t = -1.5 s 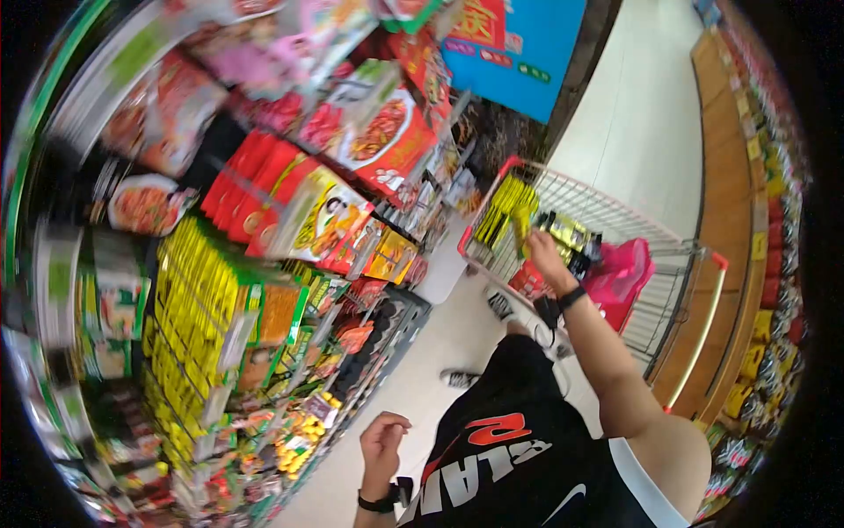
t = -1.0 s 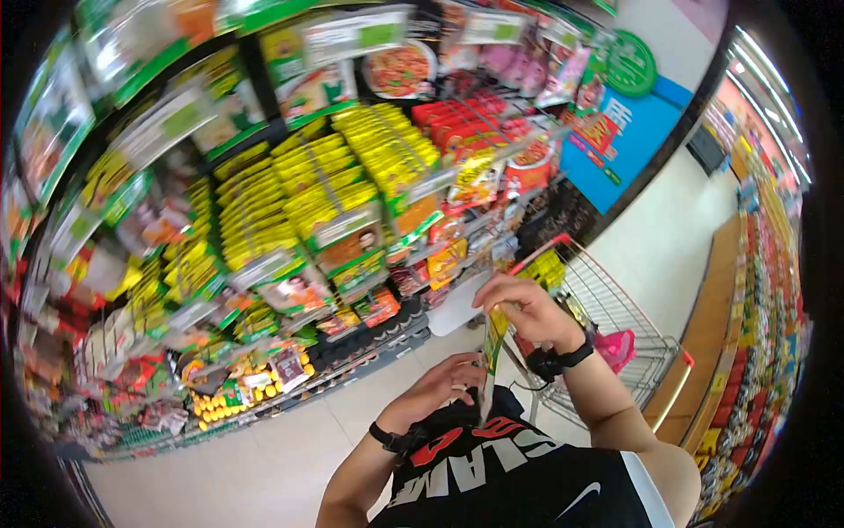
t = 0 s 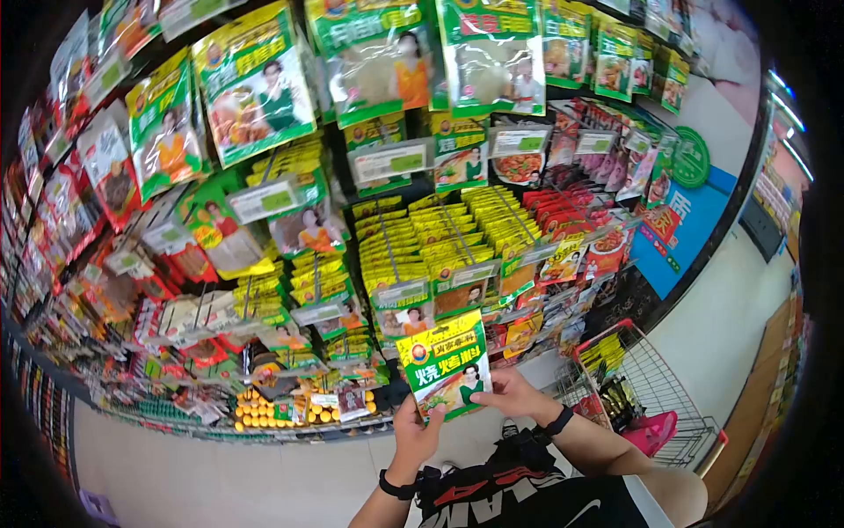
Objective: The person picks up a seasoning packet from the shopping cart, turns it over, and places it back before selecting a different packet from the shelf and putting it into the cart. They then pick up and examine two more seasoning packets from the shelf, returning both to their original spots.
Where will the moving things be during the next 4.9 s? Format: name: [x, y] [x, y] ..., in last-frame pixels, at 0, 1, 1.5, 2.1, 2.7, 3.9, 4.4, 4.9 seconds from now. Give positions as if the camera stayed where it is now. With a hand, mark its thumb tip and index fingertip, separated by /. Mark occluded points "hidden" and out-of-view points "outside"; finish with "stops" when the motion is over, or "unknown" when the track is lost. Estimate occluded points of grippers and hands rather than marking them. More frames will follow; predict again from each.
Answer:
yellow-green barbecue seasoning packet: [446, 367] [472, 244] [483, 224] [475, 228] [473, 198] [460, 162] [469, 159] [462, 163]
left hand: [442, 404]/[437, 390] [489, 304]/[477, 299] [535, 217]/[518, 182] [551, 195]/[537, 140] [538, 201]/[535, 175] [503, 170]/[508, 123] [510, 184]/[511, 146] [685, 348]/[736, 300]
right hand: [473, 400]/[466, 391] [533, 252]/[529, 244] [541, 208]/[539, 206] [533, 216]/[528, 214] [532, 220]/[529, 213] [577, 259]/[571, 243] [593, 285]/[587, 271] [586, 357]/[581, 349]

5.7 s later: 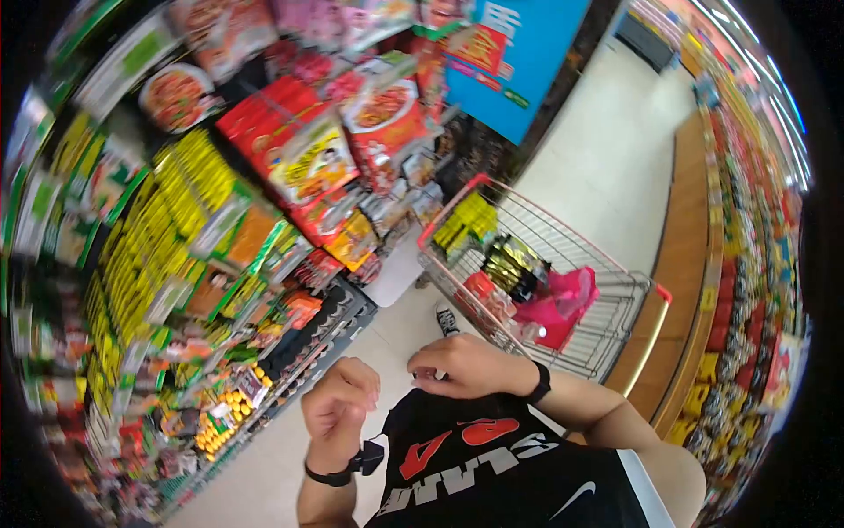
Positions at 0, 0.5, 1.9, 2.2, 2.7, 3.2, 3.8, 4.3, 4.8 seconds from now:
yellow-green dumpling seasoning packet: hidden hidden [483, 213] [393, 391] [283, 437] [173, 399] [106, 322] [95, 324] [97, 332]
left hand: [357, 419]/[372, 410] [500, 278]/[492, 285] [457, 300]/[451, 286] [330, 334]/[387, 327] [271, 470]/[265, 447] [177, 456]/[169, 439] [102, 371]/[101, 358] [96, 358]/[98, 349] [85, 359]/[95, 384]
right hand: [423, 383]/[421, 369] [489, 261]/[486, 247] [487, 231]/[487, 236] [431, 363]/[433, 353] [250, 439]/[253, 402] [199, 438]/[191, 428] [113, 343]/[115, 334] [91, 326]/[99, 323] [86, 332]/[91, 326]

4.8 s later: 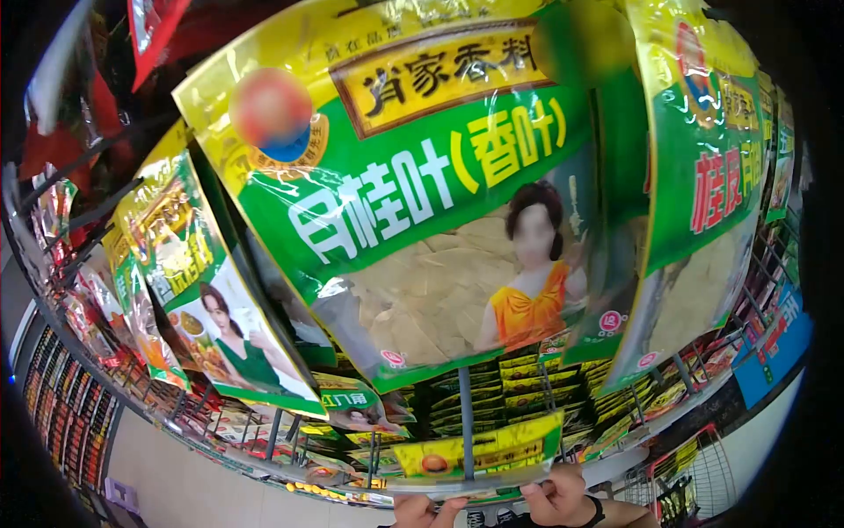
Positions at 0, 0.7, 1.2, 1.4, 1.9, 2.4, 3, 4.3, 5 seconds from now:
yellow-green dumpling seasoning packet: [479, 465] [482, 461] [480, 411] [478, 382] [477, 343] [470, 319] stops
left hand: [466, 496]/[437, 512] [456, 484]/[444, 463] [463, 508]/[427, 468] outside/[450, 514] outside outside outside [695, 479]/[691, 479] [688, 475]/[686, 471]
right hand: [526, 488]/[522, 478] [519, 483]/[554, 450] [506, 463]/[514, 421] [498, 442]/[508, 390] [482, 402]/[490, 346] [497, 423]/[499, 374] outside unknown

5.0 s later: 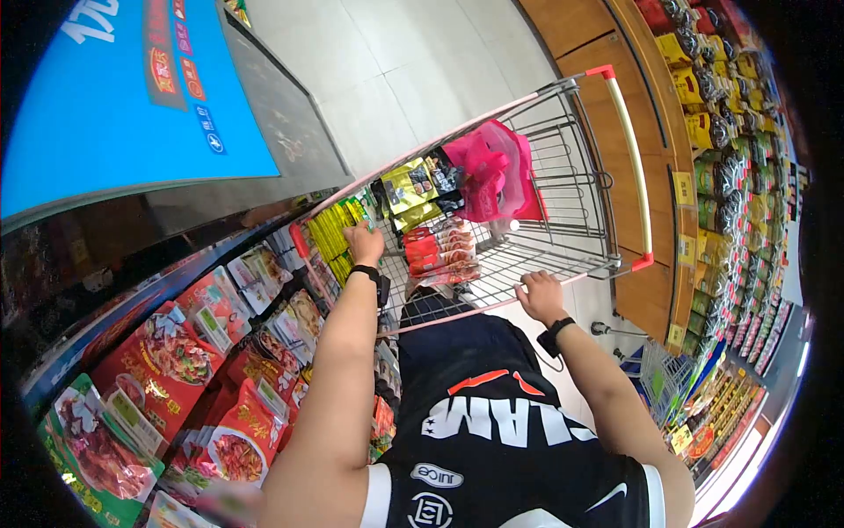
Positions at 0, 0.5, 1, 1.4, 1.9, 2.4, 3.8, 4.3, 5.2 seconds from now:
yellow-green dumpling seasoning packet: hidden hidden [351, 235] [370, 249] [461, 352] [491, 458] outside outside outside
left hand: [375, 229]/[366, 224] [368, 233]/[360, 226] [375, 229]/[368, 224] [383, 235]/[376, 229] [455, 391]/[452, 386] [511, 497]/[487, 500] outside outside outside
right hand: [519, 289]/[525, 282] [515, 290]/[519, 277] [518, 289]/[524, 283] [518, 288]/[521, 282] [513, 295]/[509, 274] [485, 448]/[472, 445] outside outside outside

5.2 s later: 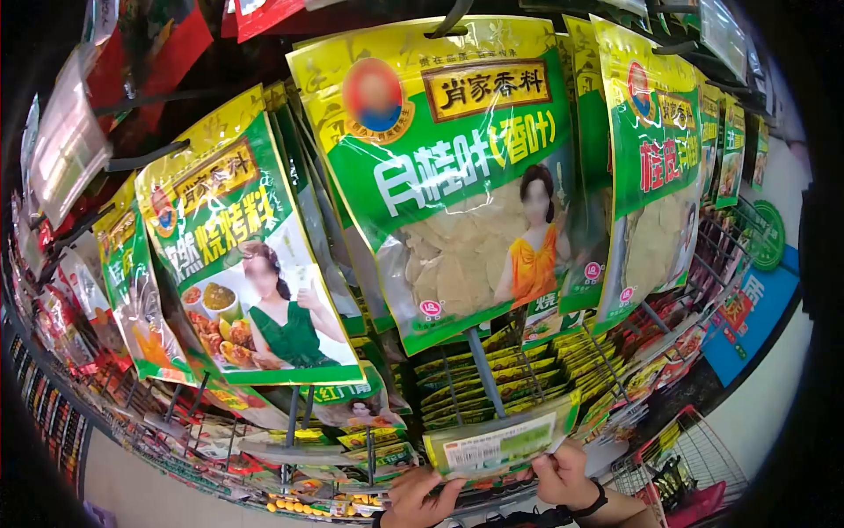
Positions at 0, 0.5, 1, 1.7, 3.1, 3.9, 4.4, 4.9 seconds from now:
yellow-green dumpling seasoning packet: [501, 446] [487, 421] [489, 392] [459, 355] [456, 317] stops
left hand: [465, 480]/[444, 460] [454, 469]/[427, 441] [463, 493]/[464, 471] outside outside unknown
right hand: [536, 455]/[526, 458] [530, 449]/[530, 430] [529, 439]/[528, 420] [476, 405]/[470, 347] outside unknown

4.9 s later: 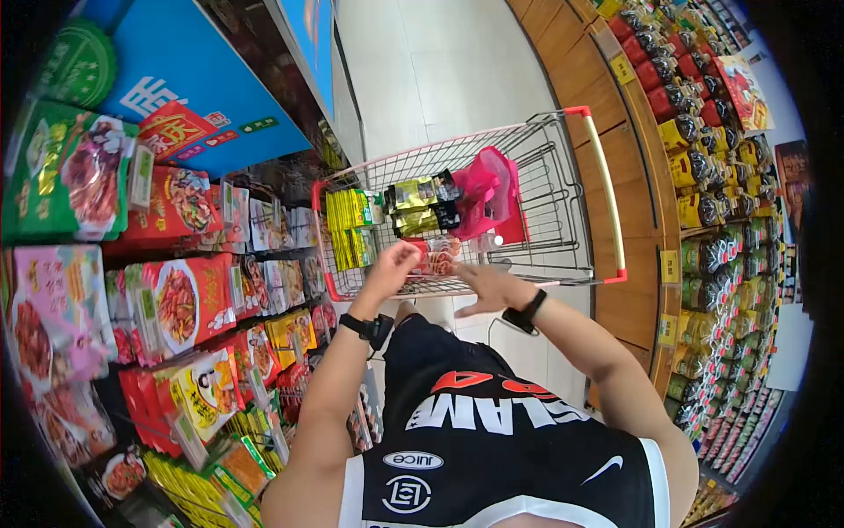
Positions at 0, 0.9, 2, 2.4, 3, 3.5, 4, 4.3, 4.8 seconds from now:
yellow-green barbecue seasoning packet: hidden [355, 236] [363, 242] [387, 240] [435, 388] [412, 485] outside outside outside
left hand: [419, 256]/[420, 254] [380, 231]/[365, 228] [368, 260]/[363, 263] [382, 246]/[377, 252] [396, 397]/[404, 393] [425, 510]/[415, 506] outside outside outside
right hand: [468, 320]/[458, 277] [470, 292]/[473, 281] [469, 292]/[473, 282] [466, 296]/[472, 283] [472, 348]/[445, 314] [433, 482]/[417, 477] outside outside outside

